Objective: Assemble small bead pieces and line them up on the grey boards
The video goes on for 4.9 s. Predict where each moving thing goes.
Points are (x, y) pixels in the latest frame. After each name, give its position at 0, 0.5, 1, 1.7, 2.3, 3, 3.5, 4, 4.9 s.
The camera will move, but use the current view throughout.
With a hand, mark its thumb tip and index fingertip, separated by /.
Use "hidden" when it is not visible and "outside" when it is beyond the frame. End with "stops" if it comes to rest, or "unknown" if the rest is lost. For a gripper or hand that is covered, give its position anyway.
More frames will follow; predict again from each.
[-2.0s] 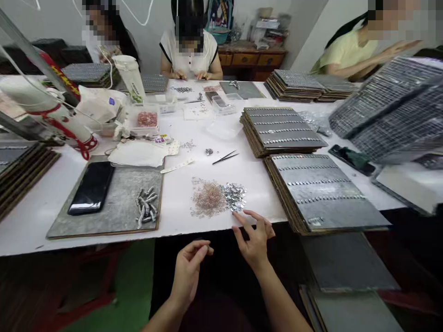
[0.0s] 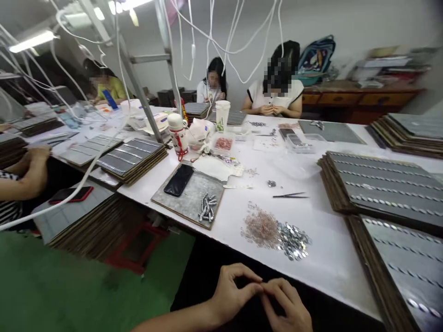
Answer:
small silver bead piece: (262, 285) hidden hidden outside hidden hidden hidden hidden hidden
small pink and silver bead piece: hidden hidden hidden hidden hidden hidden (260, 248) (258, 277) (282, 270)
left hand: (264, 286)/(264, 281) (259, 265)/(258, 263) (244, 259)/(247, 256) unknown

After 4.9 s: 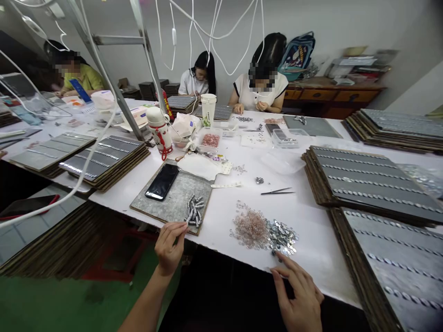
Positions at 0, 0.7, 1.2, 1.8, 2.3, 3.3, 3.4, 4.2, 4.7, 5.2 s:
small pink and silver bead piece: (271, 270) (272, 275) (260, 282) (257, 286) (253, 283) (252, 282) (252, 283) (252, 283) (254, 284) (262, 290)
left hand: (186, 229)/(188, 228) (221, 263)/(223, 261) (253, 283)/(252, 281) (255, 286)/(255, 281) (251, 280)/(252, 277) (253, 285)/(251, 275) (253, 285)/(250, 275) (252, 287)/(253, 280) (251, 287)/(258, 284) (245, 287)/(251, 279)
right hand: (273, 273)/(272, 268) (280, 279)/(273, 279) (271, 287)/(266, 288) (262, 290)/(258, 292) (260, 289)/(256, 289) (281, 278)/(277, 275) (278, 282)/(276, 283) (254, 286)/(256, 293) (253, 285)/(257, 290) (271, 292)/(269, 293)

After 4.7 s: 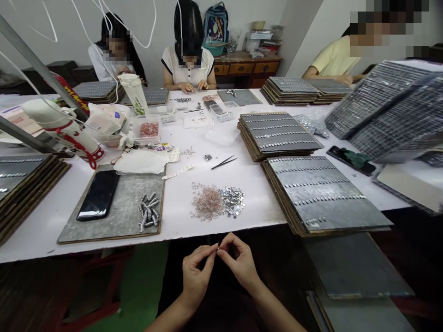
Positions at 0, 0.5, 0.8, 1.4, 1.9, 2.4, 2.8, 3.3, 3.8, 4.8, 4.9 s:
small pink and silver bead piece: (218, 247) (224, 249) (337, 220) (331, 216) hidden hidden hidden hidden hidden hidden hidden
small pink and silver bead piece: hidden hidden hidden hidden hidden hidden (209, 223) (208, 246) (207, 245) (210, 244) (212, 244)
left hand: (216, 251)/(220, 246) (212, 254)/(215, 245) (197, 240)/(202, 236) (198, 233)/(198, 223) (193, 236)/(192, 226) (188, 238)/(195, 235) (196, 247)/(204, 245) (195, 247)/(202, 244) (141, 233)/(140, 231) (207, 251)/(206, 251) (213, 251)/(211, 251)
right hand: (218, 248)/(222, 251) (230, 247)/(229, 248) (334, 219)/(329, 220) (339, 217)/(335, 219) (224, 231)/(222, 218) (202, 242)/(198, 227) (206, 249)/(202, 234) (215, 243)/(213, 245) (212, 243)/(211, 243) (217, 241)/(214, 244) (219, 242)/(216, 245)

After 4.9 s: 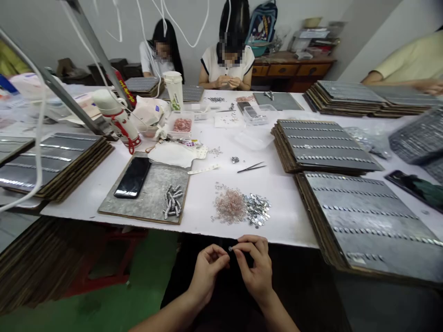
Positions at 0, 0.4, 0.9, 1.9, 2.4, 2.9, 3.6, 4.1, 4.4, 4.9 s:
left hand: (230, 256)/(228, 256) (226, 248)/(231, 247) (230, 252)/(231, 248) (229, 252)/(229, 249) (230, 252)/(231, 249) (229, 251)/(230, 248) (230, 251)/(230, 246) (231, 254)/(230, 247) (232, 256)/(230, 248) (218, 253)/(218, 250)
right hand: (238, 249)/(235, 251) (239, 253)/(235, 256) (238, 254)/(234, 256) (245, 251)/(241, 251) (245, 252)/(241, 252) (246, 256)/(242, 248) (259, 241)/(258, 231) (263, 242)/(260, 240) (256, 250)/(256, 251) (255, 248)/(254, 248)

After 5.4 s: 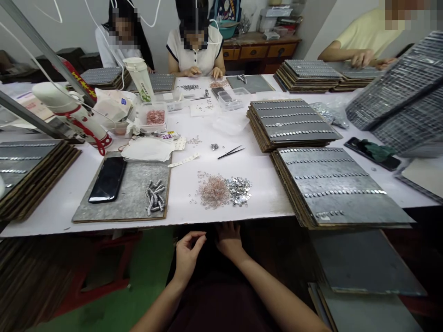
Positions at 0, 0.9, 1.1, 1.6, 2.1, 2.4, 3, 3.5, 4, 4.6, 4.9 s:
small pink and silver bead piece: hidden (214, 240) (208, 235) (189, 215) (186, 216) (186, 216) (199, 229) (212, 241) stops
left hand: (204, 235)/(205, 233) (210, 236)/(213, 242) (210, 235)/(211, 240) (185, 215)/(188, 215) (179, 217)/(181, 215) (184, 217)/(186, 213) (196, 229)/(198, 228) (212, 240)/(212, 239) stops
right hand: (216, 236)/(213, 223) (217, 240)/(211, 236) (215, 237)/(206, 232) (213, 225)/(208, 217) (213, 224)/(208, 217) (213, 226)/(207, 220) (207, 240)/(205, 222) (215, 243)/(211, 232) (221, 241)/(216, 239) stops

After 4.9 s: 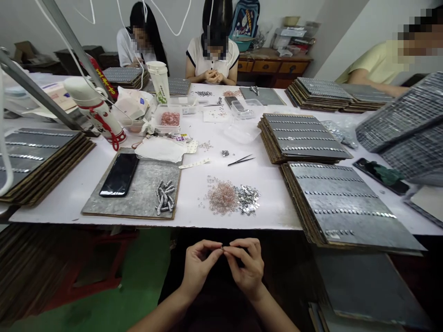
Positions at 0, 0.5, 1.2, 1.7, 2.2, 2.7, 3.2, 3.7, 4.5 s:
small pink and silver bead piece: (222, 247) (220, 247) (217, 243) (222, 247) (224, 245) (225, 245) (232, 241) stops
left hand: (222, 249)/(221, 246) (218, 247)/(218, 245) (217, 245)/(214, 239) (220, 243)/(220, 240) (223, 246)/(219, 240) (221, 240)/(219, 238) (223, 242)/(220, 241) (225, 241)/(228, 240) (227, 242)/(227, 239)
right hand: (230, 250)/(226, 250) (229, 248)/(225, 251) (226, 251)/(225, 239) (231, 247)/(228, 249) (230, 246)/(228, 248) (233, 244)/(230, 246) (241, 242)/(237, 243) (236, 246)/(232, 248) (234, 243)/(230, 244)

